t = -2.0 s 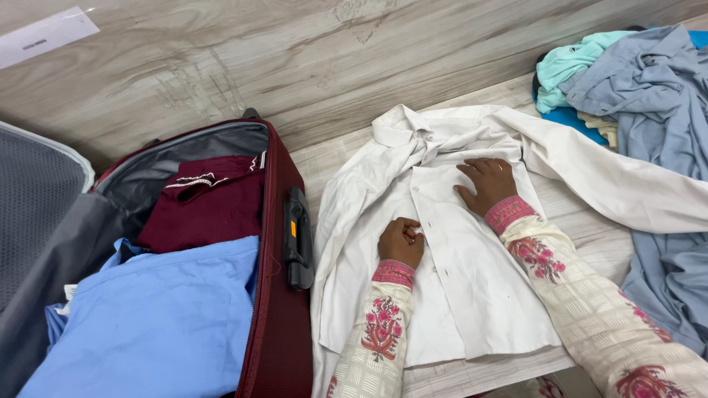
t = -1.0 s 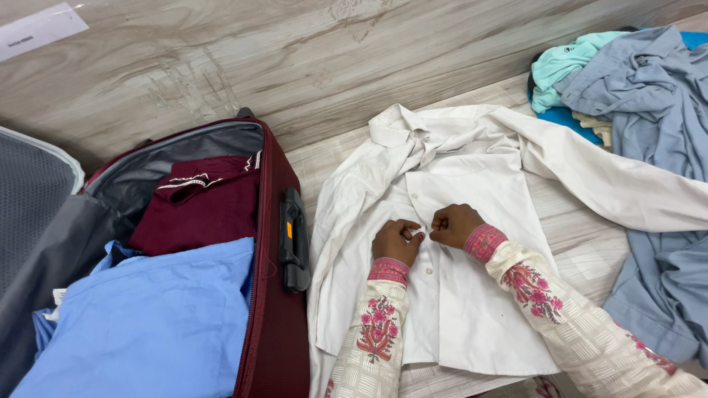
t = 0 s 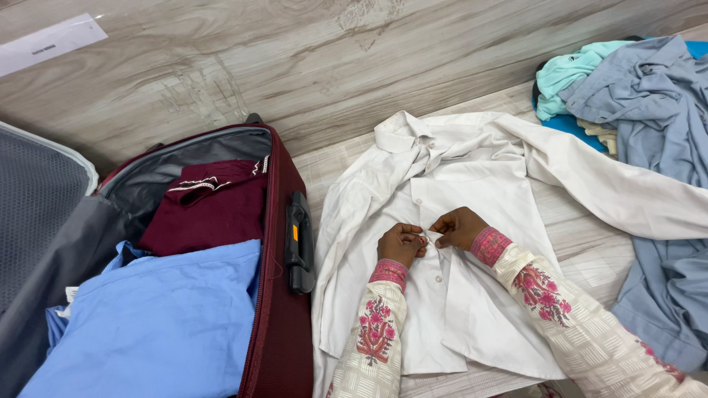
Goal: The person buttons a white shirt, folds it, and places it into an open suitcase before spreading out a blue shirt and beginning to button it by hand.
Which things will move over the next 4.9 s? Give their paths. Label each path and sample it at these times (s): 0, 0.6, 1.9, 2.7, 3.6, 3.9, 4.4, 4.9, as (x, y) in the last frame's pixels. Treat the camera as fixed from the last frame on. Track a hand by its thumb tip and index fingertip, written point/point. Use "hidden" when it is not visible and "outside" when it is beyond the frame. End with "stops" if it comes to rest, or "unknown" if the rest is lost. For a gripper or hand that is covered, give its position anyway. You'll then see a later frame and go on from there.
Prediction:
white long-sleeved shirt: (434, 235) (434, 238) (432, 240) (433, 234) (435, 216) stops
left hand: (425, 239)/(420, 233) (422, 239)/(416, 233) (423, 244)/(411, 236) (413, 223)/(417, 220) (410, 237)/(410, 231) (424, 241)/(419, 237) (407, 239)/(407, 235) (430, 248)/(427, 242)
right hand: (437, 244)/(432, 233) (430, 231)/(431, 237) (430, 244)/(426, 240) (441, 235)/(439, 228) (447, 227)/(445, 207) (431, 236)/(440, 234) (431, 250)/(446, 244) (438, 243)/(445, 240)

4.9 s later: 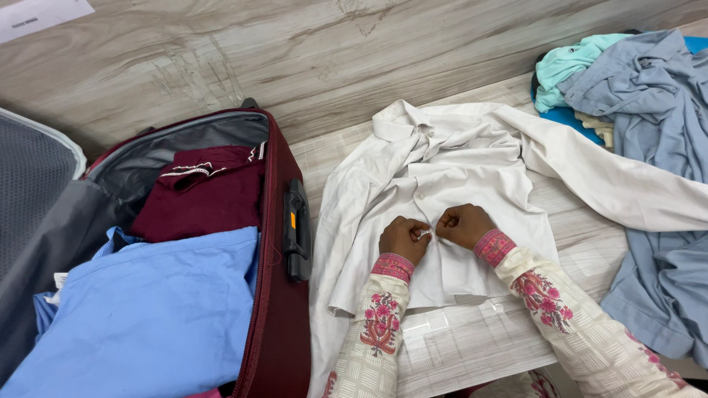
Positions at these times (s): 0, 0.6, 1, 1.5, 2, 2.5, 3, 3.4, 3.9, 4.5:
left hand: (428, 237)/(425, 231) (429, 236)/(424, 232) (427, 233)/(426, 231) (426, 233)/(420, 227) (428, 231)/(420, 226) (429, 228)/(421, 225) (427, 228)/(422, 227) (424, 230)/(421, 228) (424, 234)/(417, 224) (413, 225)/(405, 217)

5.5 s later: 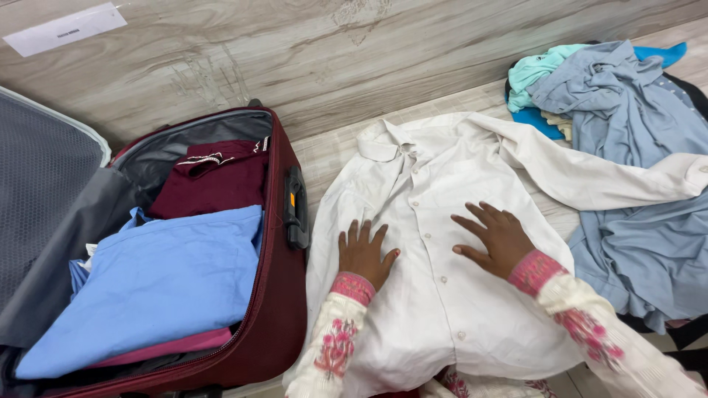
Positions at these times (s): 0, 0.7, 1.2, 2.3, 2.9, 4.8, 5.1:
white long-sleeved shirt: (440, 249) (450, 273) (449, 269) (473, 288) (473, 325) (483, 201) (470, 187)
left hand: (398, 251)/(384, 224) (401, 341)/(382, 309) (361, 230)/(345, 209) (311, 243)/(315, 246) (430, 299)/(433, 281) (258, 176)/(252, 166) (290, 130)/(282, 119)
right hand: (457, 250)/(455, 217) (501, 327)/(497, 283) (483, 181)/(496, 153) (607, 220)/(592, 219) (482, 297)/(462, 274) unknown

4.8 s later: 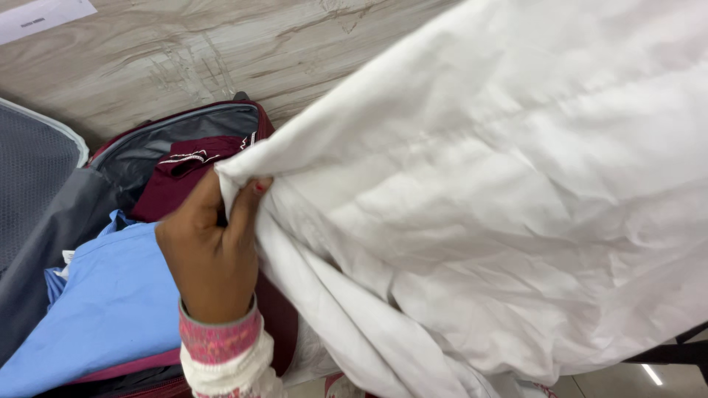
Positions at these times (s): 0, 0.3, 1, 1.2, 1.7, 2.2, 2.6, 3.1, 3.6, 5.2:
white long-sleeved shirt: (498, 210) (478, 189) (458, 240) (457, 235) (445, 235) (453, 241) (466, 242) (465, 250) (465, 249) (467, 236)
left hand: (258, 183)/(251, 173) (291, 130)/(283, 119) (392, 203)/(374, 179) (381, 192)/(370, 172) (374, 229)/(346, 207) (328, 246)/(335, 219) (340, 239)/(331, 216) (362, 317)/(346, 316) (431, 301)/(415, 266) (470, 235)/(448, 204)

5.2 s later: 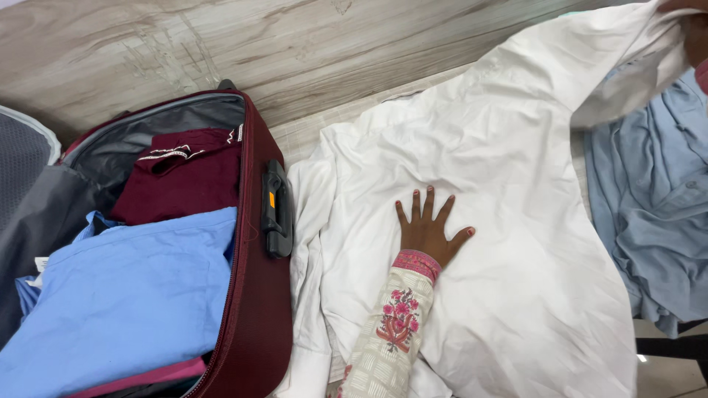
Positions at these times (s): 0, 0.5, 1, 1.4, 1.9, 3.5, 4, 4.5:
white long-sleeved shirt: (470, 232) (457, 235) (456, 224) (453, 218) (459, 234) (469, 244) (470, 237) (472, 233)
left hand: (473, 231)/(449, 197) (475, 237)/(457, 198) (427, 217)/(410, 184) (390, 192)/(386, 174) (379, 332)/(361, 345) (400, 326)/(352, 300) (375, 347)/(374, 345) (400, 357)/(407, 324)

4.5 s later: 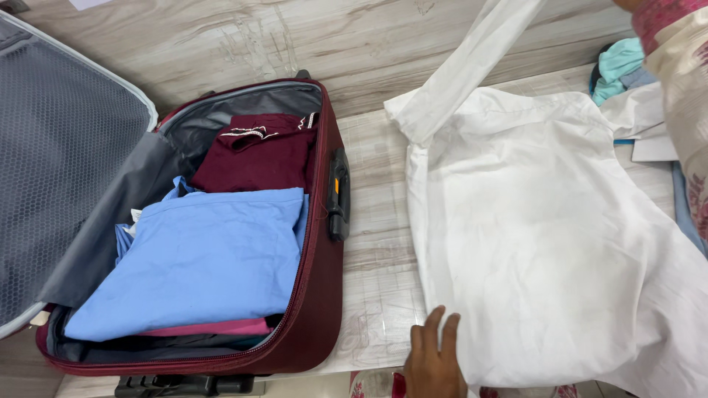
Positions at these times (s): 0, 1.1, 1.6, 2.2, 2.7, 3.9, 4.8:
white long-sleeved shirt: (531, 238) (540, 240) (543, 232) (547, 239) (550, 239) (536, 226) (547, 221)
left hand: (441, 348)/(451, 318) outside/(460, 370) outside (500, 385)/(494, 375) (473, 227)/(447, 195) (438, 187)/(430, 166) (433, 147)/(425, 131)
right hand: outside (504, 337)/(510, 334) (486, 367)/(510, 365) outside/(528, 394) (592, 160)/(588, 149) (610, 35)/(607, 29) (537, 343)/(522, 326)

